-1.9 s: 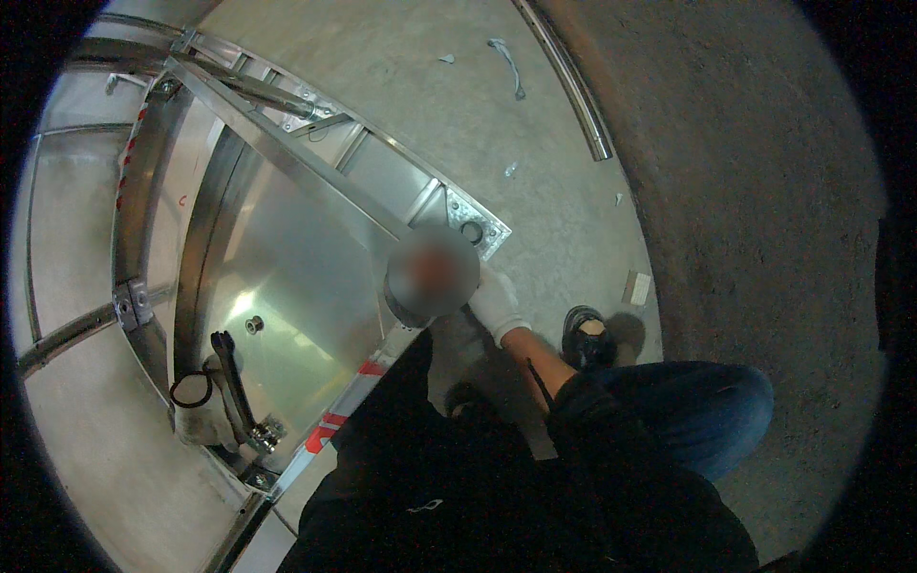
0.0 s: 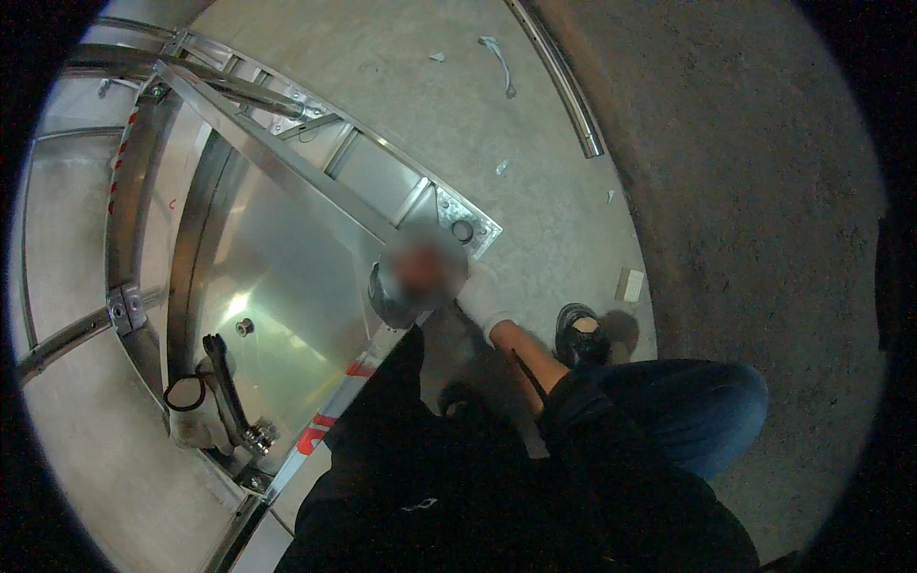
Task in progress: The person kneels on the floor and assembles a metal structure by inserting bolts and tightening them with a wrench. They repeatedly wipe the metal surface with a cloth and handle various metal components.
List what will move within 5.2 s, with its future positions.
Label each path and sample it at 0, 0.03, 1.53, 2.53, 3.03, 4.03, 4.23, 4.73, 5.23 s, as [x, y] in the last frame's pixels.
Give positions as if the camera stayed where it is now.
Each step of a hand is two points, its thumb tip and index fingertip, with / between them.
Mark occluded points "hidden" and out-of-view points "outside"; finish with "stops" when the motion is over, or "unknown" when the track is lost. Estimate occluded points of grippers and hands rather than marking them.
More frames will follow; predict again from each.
right hand: [450, 272]/[455, 270] [450, 272]/[456, 271] [454, 279]/[456, 268] [450, 285]/[459, 284] [446, 283]/[448, 284] [444, 284]/[442, 287] [446, 284]/[445, 289] [444, 286]/[443, 282] [450, 286]/[455, 284]

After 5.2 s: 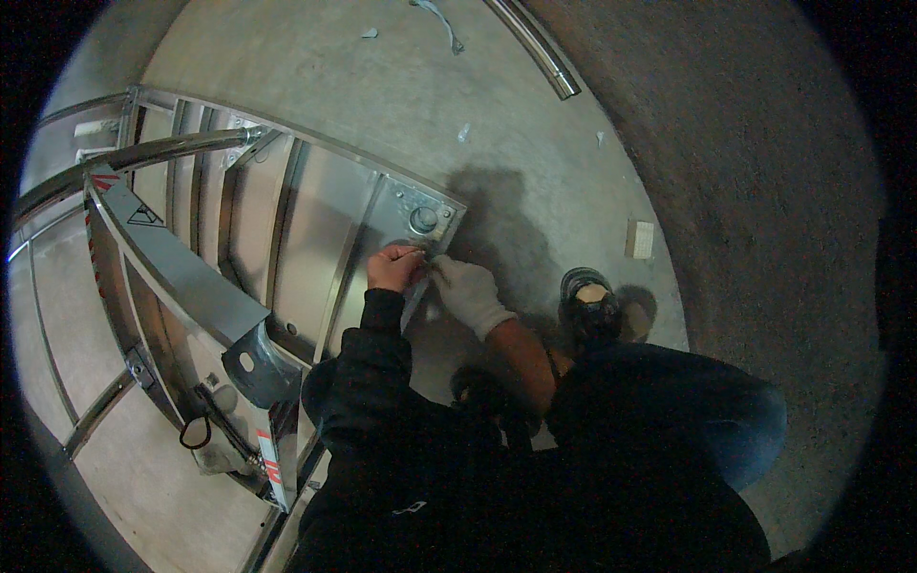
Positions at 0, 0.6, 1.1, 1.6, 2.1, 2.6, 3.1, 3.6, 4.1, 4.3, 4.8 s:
left hand: [420, 252]/[419, 252] [418, 259]/[417, 256] [422, 267]/[419, 258] [434, 255]/[423, 253] [431, 253]/[422, 253] [429, 257]/[425, 255] [410, 278]/[408, 270] [431, 282]/[426, 283] [464, 275]/[457, 270] [460, 276]/[452, 270] [441, 258]/[434, 251]
right hand: [434, 274]/[440, 270] [435, 278]/[438, 270] [437, 266]/[442, 261] [434, 243]/[430, 233] [411, 247]/[434, 242] [418, 248]/[429, 236] [434, 271]/[436, 271] [433, 261]/[437, 249] [444, 267]/[446, 258] [446, 266]/[436, 259] [425, 243]/[414, 240]

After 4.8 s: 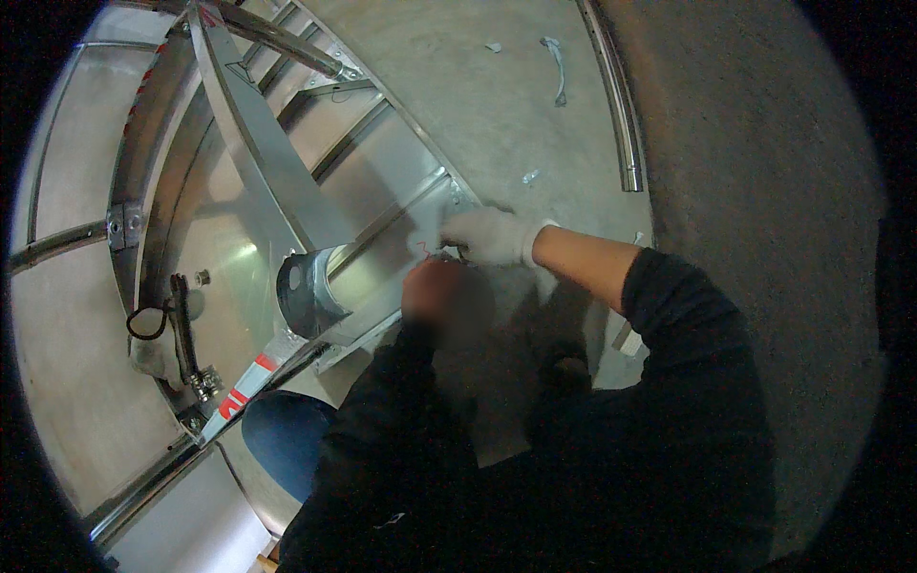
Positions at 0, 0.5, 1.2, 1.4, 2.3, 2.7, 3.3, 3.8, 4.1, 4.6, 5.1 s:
small metal fastener: [450, 254] [452, 259] hidden hidden hidden hidden hidden hidden [462, 256] [490, 245] hidden
left hand: [461, 274]/[456, 265] [441, 272]/[437, 266] [441, 265]/[435, 263] [439, 267]/[434, 265] [447, 265]/[445, 255] [447, 267]/[444, 258] [453, 268]/[447, 259] [454, 261]/[448, 253] [458, 264]/[451, 258] [481, 253]/[475, 247] [506, 234]/[496, 224]
right hand: [457, 253]/[447, 246] [461, 252]/[459, 240] [460, 262]/[463, 252] [457, 258]/[460, 248] [459, 259]/[452, 254] [457, 262]/[452, 255] [460, 269]/[456, 255] [460, 270]/[457, 247] [453, 197]/[439, 221] [522, 181]/[473, 200] [521, 204]/[477, 204]

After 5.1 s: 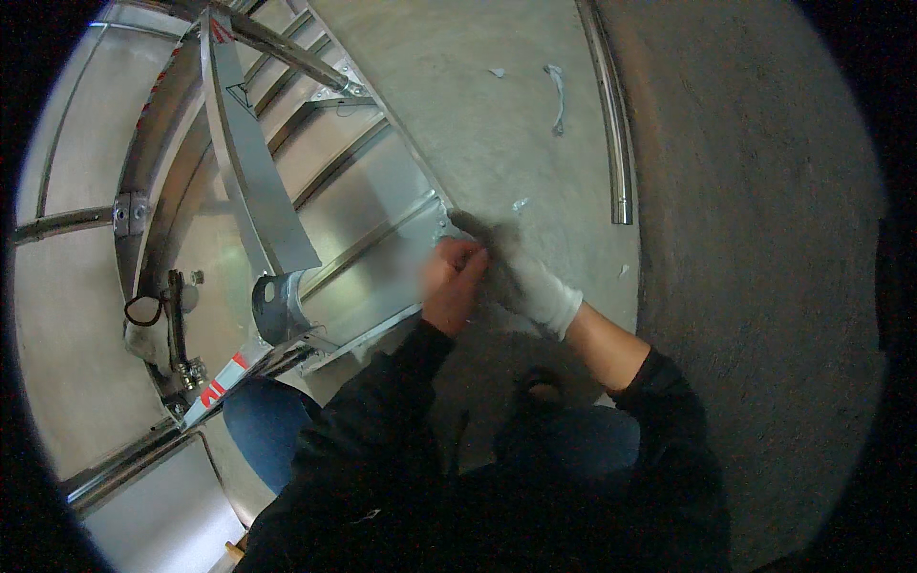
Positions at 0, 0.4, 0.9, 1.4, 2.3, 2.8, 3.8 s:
small metal fastener: hidden hidden hidden hidden hidden [478, 269] [474, 294]
left hand: [484, 259]/[476, 249] [503, 286]/[501, 272] [482, 249]/[482, 227] [483, 257]/[485, 248] [491, 261]/[490, 258] [491, 261]/[484, 255] [473, 258]/[472, 250]
right hand: [495, 233]/[457, 229] [467, 259]/[461, 209] [482, 261]/[477, 195] [487, 256]/[473, 200] [491, 259]/[483, 217] [477, 256]/[462, 214] [470, 272]/[459, 237]

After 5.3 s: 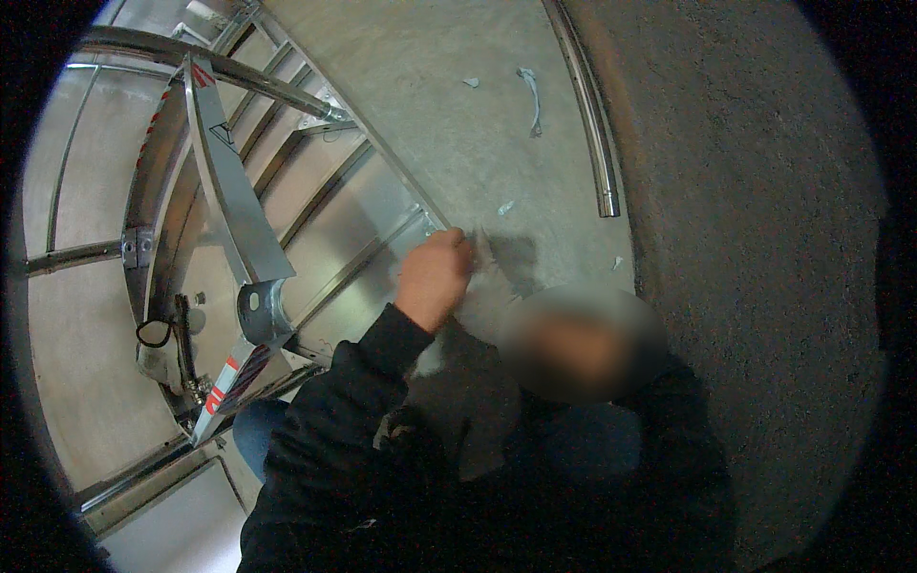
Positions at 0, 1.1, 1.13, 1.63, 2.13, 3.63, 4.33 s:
small metal fastener: hidden hidden hidden [497, 223] hidden [455, 270] hidden
left hand: [465, 263]/[461, 255] [468, 269]/[465, 261] [472, 269]/[468, 260] [492, 238]/[493, 237] [496, 267]/[485, 266] [476, 262]/[468, 243] [473, 275]/[470, 265]
right hand: [447, 297]/[445, 278] [479, 233]/[442, 250] [482, 230]/[445, 247] [579, 140]/[505, 122] [562, 150]/[490, 138] [464, 227]/[421, 210] [447, 226]/[422, 223]

